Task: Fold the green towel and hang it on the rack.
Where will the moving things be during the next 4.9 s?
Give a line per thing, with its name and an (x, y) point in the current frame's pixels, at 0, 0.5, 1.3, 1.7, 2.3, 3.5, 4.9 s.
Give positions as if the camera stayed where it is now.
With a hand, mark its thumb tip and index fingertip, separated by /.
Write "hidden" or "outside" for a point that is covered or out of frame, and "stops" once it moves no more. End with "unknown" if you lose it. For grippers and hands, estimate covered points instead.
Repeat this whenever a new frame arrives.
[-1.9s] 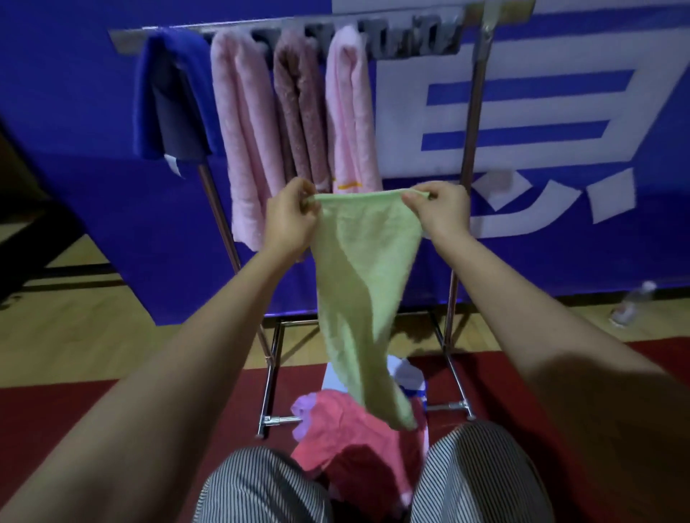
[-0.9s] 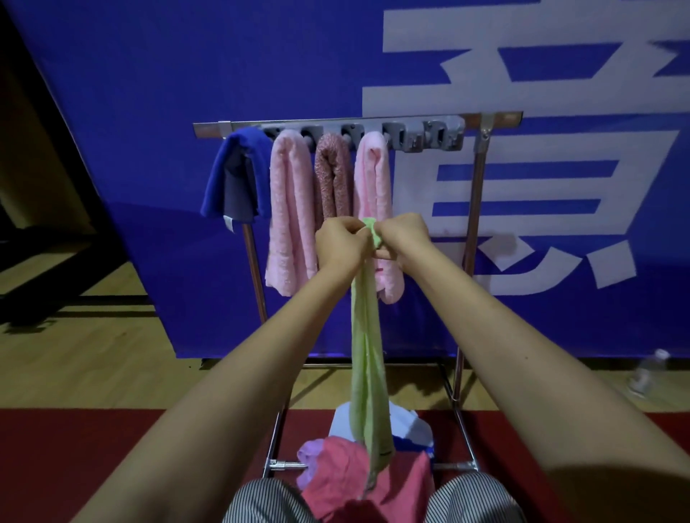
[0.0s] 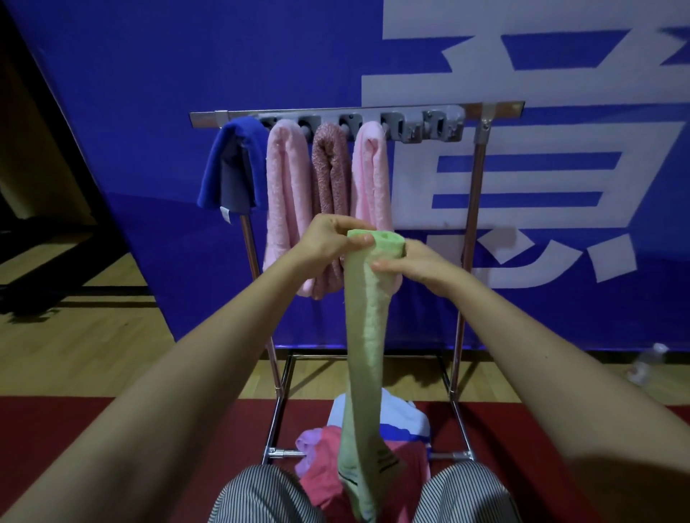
light green striped towel: (365, 356) (361, 328) (371, 309) (381, 308) (346, 386) (378, 344) (360, 214)
left hand: (370, 241)/(373, 231) (361, 228)/(357, 219) (385, 320)/(380, 310) (361, 351)/(359, 365) (391, 305)/(394, 307) (372, 331)/(389, 312) (354, 117)/(373, 136)
right hand: (367, 263)/(366, 248) (367, 247)/(366, 244) (357, 171)/(361, 173) (446, 190)/(452, 197) (347, 258)/(333, 277) (362, 301)/(359, 312) (394, 127)/(383, 133)

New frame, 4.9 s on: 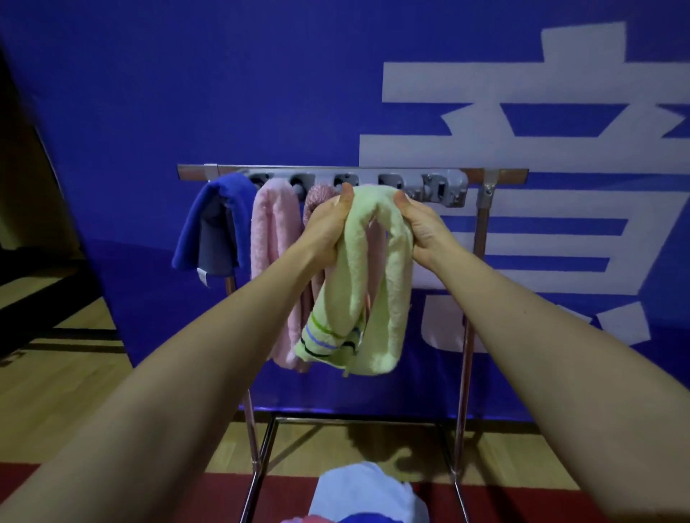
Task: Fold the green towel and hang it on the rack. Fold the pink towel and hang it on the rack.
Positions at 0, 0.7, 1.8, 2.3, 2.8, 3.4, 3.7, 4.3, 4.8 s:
light green striped towel: (354, 280) (356, 280) (358, 370) stops
coral pink towel: (310, 520) (310, 520) (310, 520) outside outside (339, 514) (334, 503) (324, 487) (330, 495)
left hand: (349, 182)/(369, 202) (354, 190)/(364, 202) (323, 501)/(327, 510) unknown
right hand: (393, 194)/(381, 199) (380, 193)/(370, 205) (360, 475)/(361, 498) outside outside (347, 484)/(343, 439) (348, 447)/(343, 439) (379, 480)/(371, 442) (334, 459)/(331, 457)

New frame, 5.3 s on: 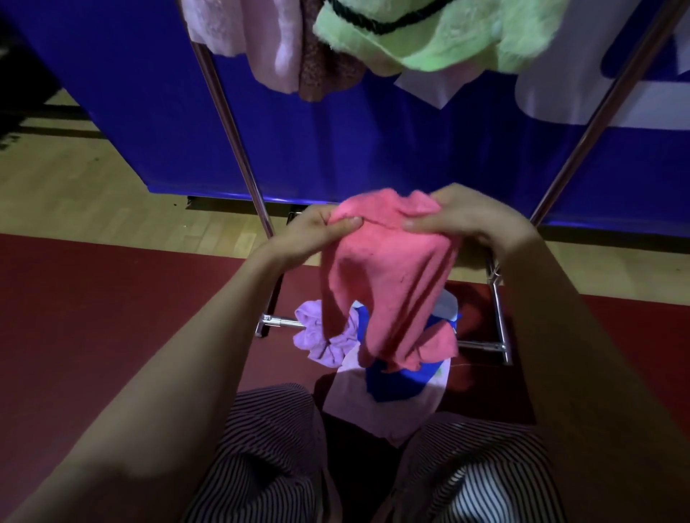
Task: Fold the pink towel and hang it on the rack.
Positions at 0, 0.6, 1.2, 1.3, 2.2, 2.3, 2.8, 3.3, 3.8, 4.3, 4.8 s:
coral pink towel: (390, 270) (381, 310) (371, 304) (374, 302) (401, 215) (400, 233) (449, 243) (383, 480) (417, 457) (375, 411) (357, 422)
left hand: (360, 227)/(365, 239) (375, 283)/(390, 280) (355, 289)/(358, 275) (334, 300)/(340, 291) (257, 101)/(227, 113) (234, 81)/(216, 99) outside outside outside outside outside
right hand: (399, 231)/(407, 233) (368, 285)/(371, 271) (405, 267)/(414, 265) (418, 253)/(427, 256) (584, 66)/(602, 85) (598, 45)/(615, 72) outside outside outside (434, 19)/outside (448, 153)/(442, 153)

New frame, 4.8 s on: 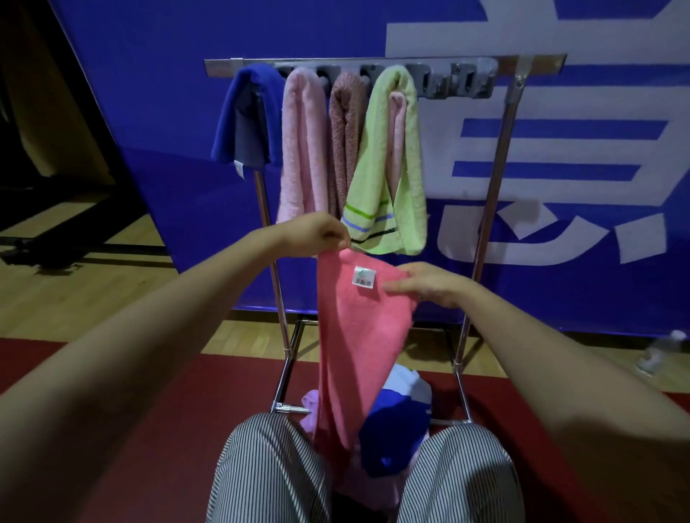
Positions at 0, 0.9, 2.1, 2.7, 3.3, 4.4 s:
coral pink towel: (358, 340) (369, 295) (364, 336) (363, 315) (385, 320) (389, 302)
left hand: (344, 243)/(345, 247) (324, 184)/(324, 195) (369, 226)/(367, 224) (352, 208)/(365, 202) (371, 212)/(379, 208) (373, 320)/(376, 331)
right hand: (379, 290)/(378, 290) (407, 197)/(407, 198) (413, 189)/(368, 228) (377, 211)/(373, 203) (380, 220)/(379, 213) (475, 167)/(476, 173)

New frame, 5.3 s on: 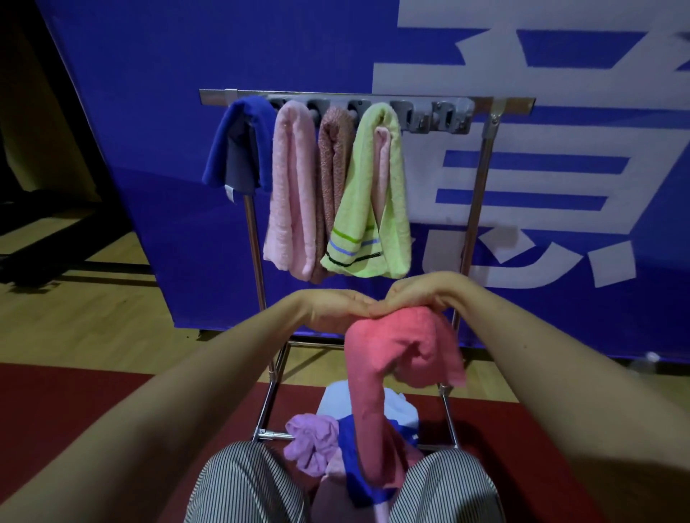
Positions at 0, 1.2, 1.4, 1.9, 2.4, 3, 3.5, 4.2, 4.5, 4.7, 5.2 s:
coral pink towel: (388, 345) (417, 234) (417, 204) (417, 205) (416, 205) (410, 217) (417, 195) stops
left hand: (388, 313)/(398, 325) (407, 190)/(423, 198) (415, 145)/(428, 155) unknown
right hand: (362, 317)/(384, 330) (454, 176)/(421, 189) (460, 129)/(429, 146) unknown

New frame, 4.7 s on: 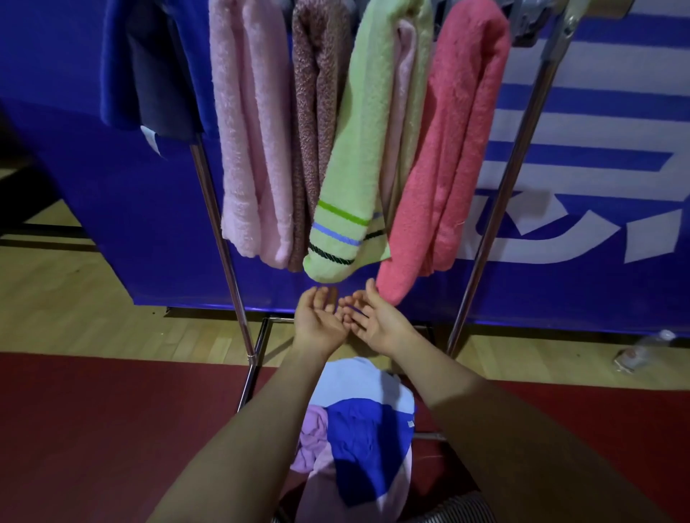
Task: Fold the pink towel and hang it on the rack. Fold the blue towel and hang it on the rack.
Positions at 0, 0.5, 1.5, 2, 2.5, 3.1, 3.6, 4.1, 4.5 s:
light green striped towel: (356, 162) (359, 154) hidden hidden hidden hidden (335, 254) stops
royal blue towel: (369, 445) (369, 445) (369, 445) (368, 429) (369, 429) (346, 395) (356, 412) (333, 392) (326, 387)
left hand: (322, 286)/(332, 286) (330, 266)/(336, 270) (335, 437)/(334, 443) unknown
right hand: (366, 280)/(353, 297) (371, 283)/(351, 295) (353, 406)/(351, 423) (363, 449)/(368, 453) (367, 437)/(368, 447) (351, 342)/(340, 349) (381, 394)/(385, 392) (374, 377)/(391, 384) (382, 354)/(390, 363)

